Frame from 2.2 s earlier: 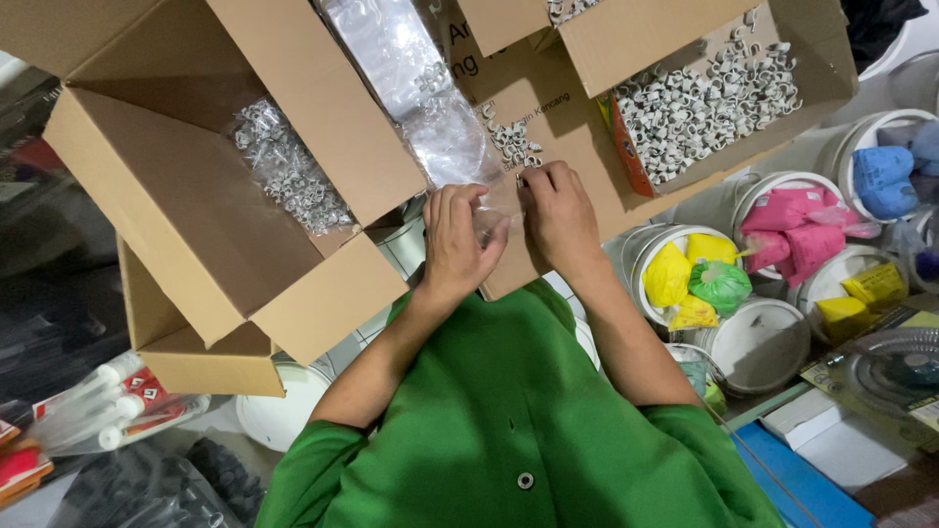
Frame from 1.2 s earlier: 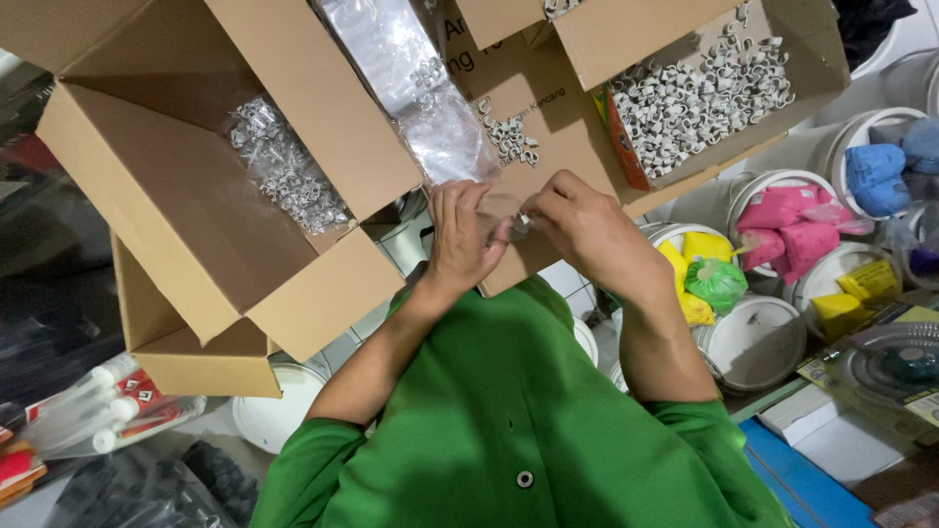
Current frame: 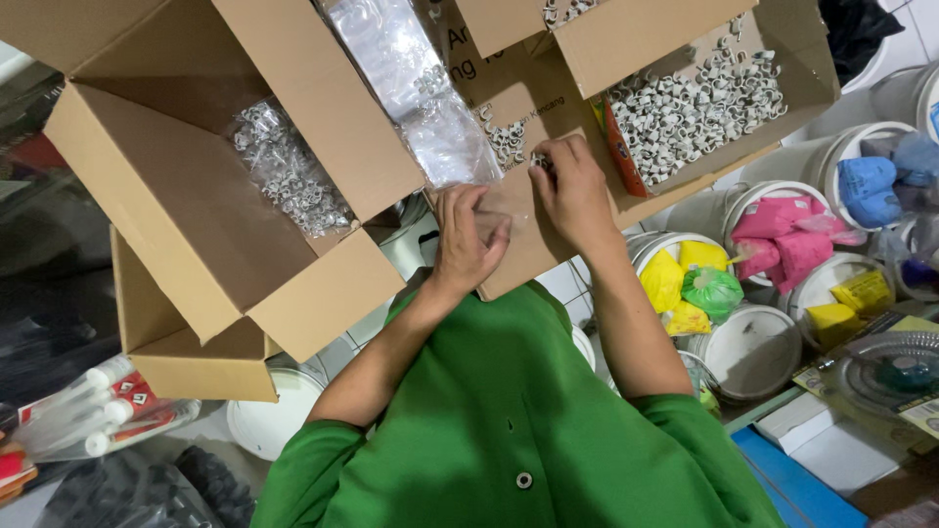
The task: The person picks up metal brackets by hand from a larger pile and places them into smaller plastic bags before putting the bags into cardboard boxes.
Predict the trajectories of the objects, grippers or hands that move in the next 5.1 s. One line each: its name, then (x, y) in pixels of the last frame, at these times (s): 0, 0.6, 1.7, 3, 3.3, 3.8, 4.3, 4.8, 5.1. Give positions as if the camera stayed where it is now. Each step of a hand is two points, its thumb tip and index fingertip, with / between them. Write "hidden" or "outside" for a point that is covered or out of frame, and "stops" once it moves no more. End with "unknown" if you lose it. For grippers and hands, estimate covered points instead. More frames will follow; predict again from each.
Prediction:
small white clips: (538, 160) (535, 169) (506, 211) hidden hidden hidden hidden hidden hidden
small white clips: hidden hidden hidden (517, 160) (517, 160) (517, 184) (517, 211) (510, 212) (505, 214)
right hand: (533, 171)/(541, 151) (541, 176)/(547, 163) (513, 222)/(513, 207) (520, 170)/(524, 154) (516, 168)/(517, 154) (535, 172)/(537, 164) (520, 218)/(526, 204) (501, 221)/(510, 205) (501, 221)/(510, 206)

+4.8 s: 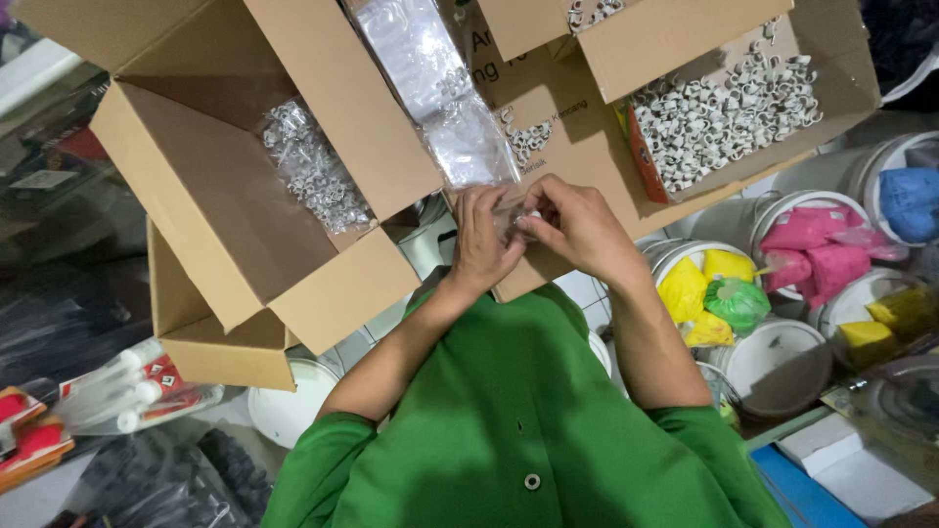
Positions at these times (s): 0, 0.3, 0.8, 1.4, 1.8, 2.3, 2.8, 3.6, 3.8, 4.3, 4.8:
small white clips: hidden hidden hidden (534, 141) (554, 160) (538, 207) hidden hidden hidden hidden hidden
small white clips: hidden hidden hidden hidden hidden hidden (539, 147) (552, 172) (540, 202) hidden hidden
right hand: (523, 224)/(533, 208) (524, 224)/(533, 210) (525, 229)/(520, 209) (545, 156)/(543, 128) (549, 167)/(558, 155) (540, 216)/(544, 198) (554, 157)/(549, 131) (555, 180)/(558, 169) (545, 207)/(545, 194) (539, 196)/(536, 183) (534, 164)/(536, 145)

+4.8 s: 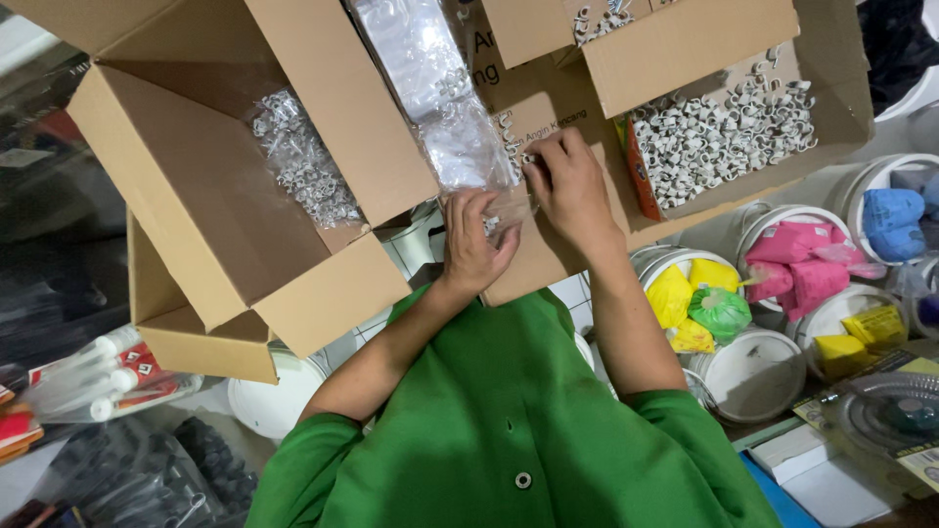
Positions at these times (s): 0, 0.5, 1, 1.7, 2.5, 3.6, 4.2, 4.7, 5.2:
small white clips: (527, 157) (543, 167) (519, 206) hidden hidden hidden hidden hidden hidden
small white clips: hidden hidden hidden (513, 163) (536, 180) (515, 202) (521, 194) (526, 181) hidden
right hand: (528, 168)/(531, 149) (547, 170)/(549, 164) (522, 214)/(528, 202) (516, 183)/(514, 159) (539, 189)/(544, 183) (523, 205)/(516, 197) (534, 187)/(526, 182) (541, 175)/(529, 174) (550, 178)/(545, 173)

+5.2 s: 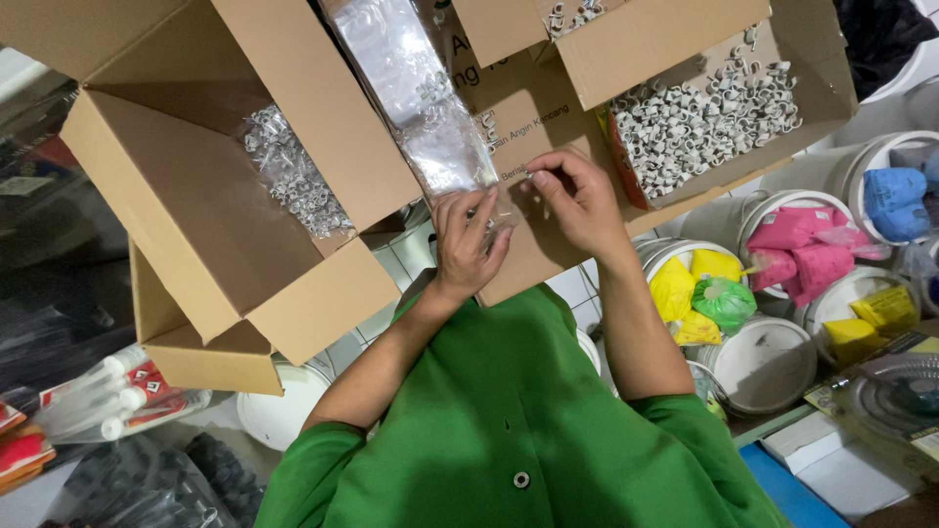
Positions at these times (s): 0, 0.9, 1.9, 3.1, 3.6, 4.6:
small clear plastic bag: (499, 214) (498, 215) (491, 216) (495, 215) (497, 222) (505, 236)
small white clips: (490, 133) (490, 133) (512, 156) hidden hidden hidden
left hand: (507, 228)/(492, 188) (508, 231)/(489, 188) (504, 230)/(481, 185) (506, 231)/(482, 185) (492, 241)/(471, 189) (478, 226)/(480, 208)
right hand: (537, 175)/(533, 171) (514, 199)/(513, 188) (515, 164)/(520, 149) (519, 206)/(522, 183) (524, 227)/(522, 216) (536, 238)/(526, 231)

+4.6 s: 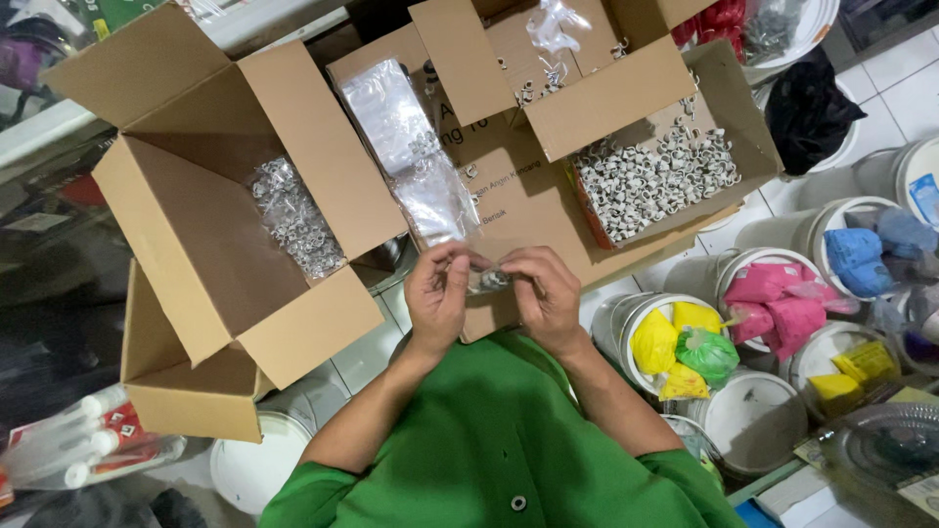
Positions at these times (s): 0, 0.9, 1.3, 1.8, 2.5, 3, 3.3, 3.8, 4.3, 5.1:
small clear plastic bag: (490, 270) (360, 308) (254, 296) (219, 241) (276, 238) (289, 166) (234, 149) (236, 116) (242, 120) (251, 127)
left hand: (466, 261)/(468, 244) (335, 317)/(339, 306) (217, 312)/(216, 297) (186, 261)/(179, 247) (236, 223)/(244, 222) (186, 197)/(154, 161) (179, 183)/(160, 132) (179, 156)/(143, 89) (166, 147)/(137, 84) (155, 140)/(129, 80)
right hand: (519, 272)/(509, 265) (397, 295)/(385, 292) (301, 305)/(288, 294) (263, 263)/(244, 236) (270, 254)/(282, 177) (296, 174)/(299, 134) (242, 155)/(247, 131) (238, 119)/(232, 94) (255, 133)/(250, 121) (278, 131)/(277, 125)

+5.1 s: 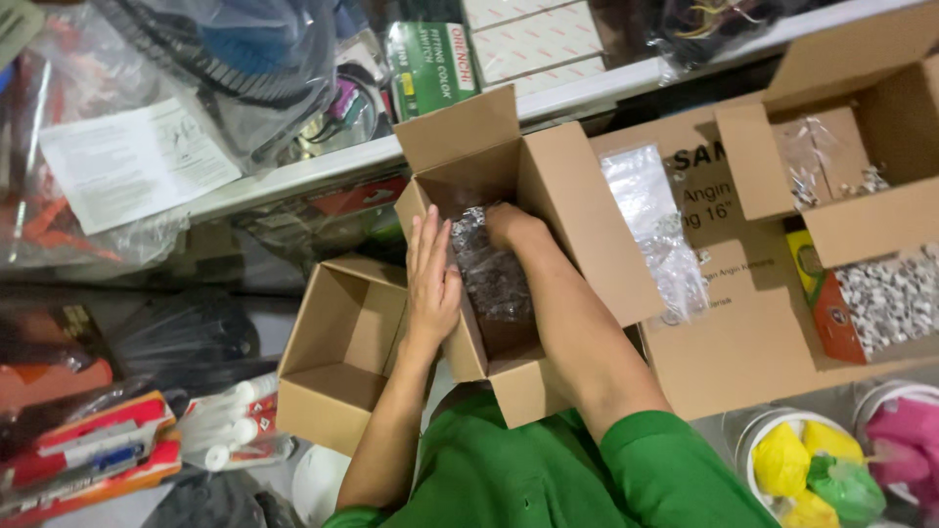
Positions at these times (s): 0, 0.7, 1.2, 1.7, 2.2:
left hand: (448, 269)/(448, 221) (471, 285)/(461, 237) (709, 470)/(725, 432) (677, 357)/(670, 314) (672, 346)/(672, 312)
right hand: (499, 239)/(495, 230) (618, 347)/(618, 329) (710, 352)/(715, 332) (722, 336)/(725, 320) (710, 338)/(717, 323)

